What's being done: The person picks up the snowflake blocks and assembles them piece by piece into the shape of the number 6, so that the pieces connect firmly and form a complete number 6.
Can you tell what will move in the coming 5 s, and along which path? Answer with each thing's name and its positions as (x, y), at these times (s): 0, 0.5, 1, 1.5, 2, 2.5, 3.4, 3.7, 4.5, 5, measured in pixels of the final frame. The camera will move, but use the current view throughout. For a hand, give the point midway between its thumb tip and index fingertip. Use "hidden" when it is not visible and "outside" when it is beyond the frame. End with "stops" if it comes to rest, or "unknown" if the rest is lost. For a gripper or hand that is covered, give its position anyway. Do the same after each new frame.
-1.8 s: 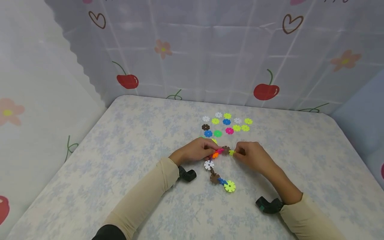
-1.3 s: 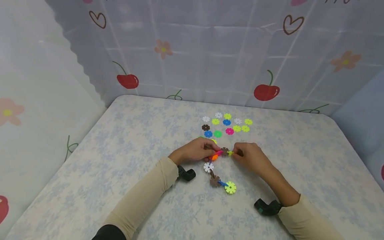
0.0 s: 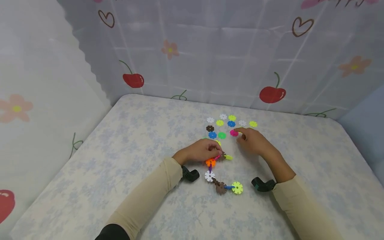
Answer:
pink snowflake block: (234, 133) (238, 144) (238, 159) (236, 159) (236, 159) (234, 159) (233, 158) stops
yellow snowflake block: (250, 131) (250, 131) (250, 131) (250, 131) (250, 131) (250, 131) (250, 131) (250, 131) (250, 141) (241, 161)
right hand: (237, 137) (241, 145) (239, 156) (239, 157) (238, 157) (236, 157) (237, 154) (243, 150) (253, 140) (245, 162)

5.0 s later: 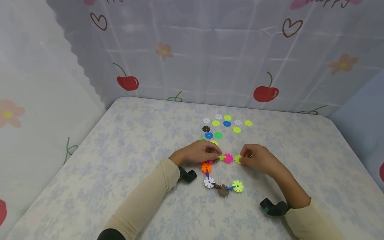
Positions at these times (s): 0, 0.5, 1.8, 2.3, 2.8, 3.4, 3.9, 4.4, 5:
multicolored snowflake block chain: (209, 182) (209, 183) (213, 184) (214, 185) (215, 190) stops
yellow snowflake block: (222, 157) (221, 158) (220, 157) (219, 157) (213, 159) stops
pink snowflake block: (228, 158) (227, 158) (225, 157) (224, 157) (218, 157) stops
yellow snowflake block: (238, 159) (234, 160) (232, 158) (230, 158) (225, 157) stops
yellow snowflake block: (237, 130) (237, 130) (237, 130) (237, 130) (237, 130) (237, 130) (242, 144) (243, 154) (238, 157)
right hand: (241, 160) (239, 163) (236, 163) (234, 162) (231, 158) (240, 132) (244, 143) (243, 152) (238, 155)

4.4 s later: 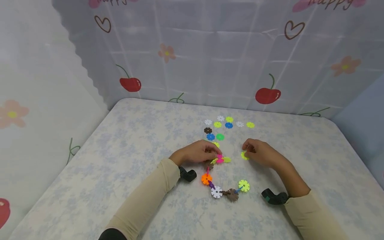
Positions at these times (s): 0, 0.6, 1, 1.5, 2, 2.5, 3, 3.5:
yellow snowflake block: (245, 155) (239, 159) (233, 160) stops
right hand: (245, 154) (240, 157) (236, 158) (234, 158) (232, 158) (232, 157) (233, 156) (234, 154)

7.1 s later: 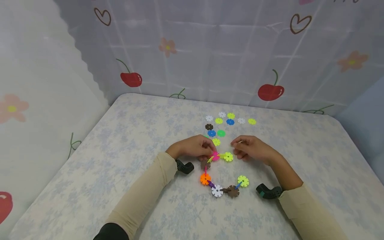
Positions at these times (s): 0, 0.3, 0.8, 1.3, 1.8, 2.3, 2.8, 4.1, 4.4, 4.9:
multicolored snowflake block chain: (217, 191) (217, 192) (218, 194) (218, 195) (219, 194) (221, 193) (224, 195) stops
yellow snowflake block: (211, 159) (209, 160) (207, 162) (208, 163) (207, 163) (205, 164) (205, 167) (201, 171) stops
pink snowflake block: (215, 156) (213, 157) (212, 158) (211, 159) (210, 160) (209, 160) (207, 162) (201, 165) stops
yellow snowflake block: (222, 156) (220, 156) (218, 157) (218, 157) (216, 157) (215, 157) (215, 158) (206, 161) stops
yellow snowflake block: (228, 157) (226, 156) (224, 157) (224, 157) (222, 156) (221, 156) (220, 156) (211, 158) stops
green snowflake block: (221, 133) (221, 133) (224, 139) (233, 153) (230, 158) (227, 157) (224, 156) (218, 157) stops
yellow snowflake block: (216, 142) (216, 142) (216, 142) (216, 142) (216, 142) (216, 142) (216, 142) (222, 146) (226, 150) (227, 157)
right hand: (234, 146) (228, 135) (229, 139) (237, 152) (235, 161) (232, 160) (228, 160) (224, 148) (229, 149) (230, 155)

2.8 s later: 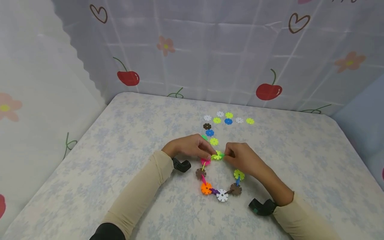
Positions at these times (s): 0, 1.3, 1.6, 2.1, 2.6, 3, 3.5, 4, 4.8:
multicolored snowflake block chain: (222, 195) (225, 195) (225, 194) (225, 195) (225, 195) (226, 195) (232, 190) (230, 185) (230, 186)
yellow snowflake block: (203, 167) (199, 171) (199, 171) (200, 171) (199, 171) (199, 172) (200, 179) stops
pink snowflake block: (206, 162) (199, 165) (199, 165) (200, 165) (199, 165) (199, 166) (197, 173) (193, 175) (193, 174)
yellow snowflake block: (213, 157) (204, 161) (204, 160) (204, 160) (203, 161) (203, 161) (199, 167) (194, 168) (194, 168)
yellow snowflake block: (218, 155) (210, 158) (210, 158) (209, 158) (208, 158) (208, 158) (201, 160) (196, 161) (196, 161)
green snowflake block: (223, 156) (217, 157) (217, 157) (217, 156) (216, 156) (214, 156) (207, 157) (201, 156) (202, 157)
yellow snowflake block: (214, 141) (220, 146) (224, 150) (225, 156) (224, 155) (220, 155) (212, 154) (207, 153) (208, 154)
green snowflake block: (205, 137) (205, 137) (205, 137) (205, 137) (205, 137) (205, 137) (205, 137) (204, 138) (209, 147)
left hand: (215, 157) (212, 155) (212, 155) (213, 155) (214, 155) (213, 155) (207, 156) (205, 153) (207, 153)
right hand: (226, 159) (222, 148) (228, 148) (228, 155) (226, 153) (224, 154) (216, 151) (209, 142) (212, 146)

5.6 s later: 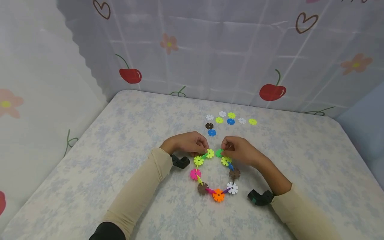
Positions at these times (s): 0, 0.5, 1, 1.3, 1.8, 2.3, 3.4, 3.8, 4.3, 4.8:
multicolored snowflake block chain: (232, 188) (232, 189) (232, 188) (232, 188) (233, 186) (238, 183) (239, 180) (239, 180) (239, 181) (234, 175)
yellow snowflake block: (199, 180) (199, 181) (199, 180) (199, 180) (200, 180) (206, 183) (208, 186) (208, 185) (208, 186) (208, 190)
pink snowflake block: (196, 175) (196, 175) (195, 174) (196, 174) (196, 174) (200, 177) (202, 181) (202, 181) (202, 181) (200, 187)
yellow snowflake block: (197, 167) (197, 168) (197, 167) (197, 167) (197, 167) (200, 170) (201, 173) (201, 173) (201, 174) (198, 180)
yellow snowflake block: (199, 161) (199, 161) (199, 161) (199, 161) (199, 161) (200, 163) (200, 165) (201, 165) (200, 166) (195, 172)
green snowflake block: (204, 157) (205, 157) (204, 157) (205, 157) (205, 157) (205, 157) (205, 160) (205, 160) (204, 160) (197, 166)
yellow snowflake block: (210, 153) (211, 154) (210, 154) (210, 154) (211, 154) (211, 155) (210, 157) (210, 157) (210, 158) (201, 160)
green snowflake block: (220, 153) (217, 154) (216, 154) (217, 154) (218, 155) (217, 155) (217, 156) (216, 156) (216, 156) (207, 157)
right hand: (224, 153) (221, 155) (220, 156) (221, 155) (227, 157) (226, 155) (227, 153) (226, 152) (225, 153) (238, 136)

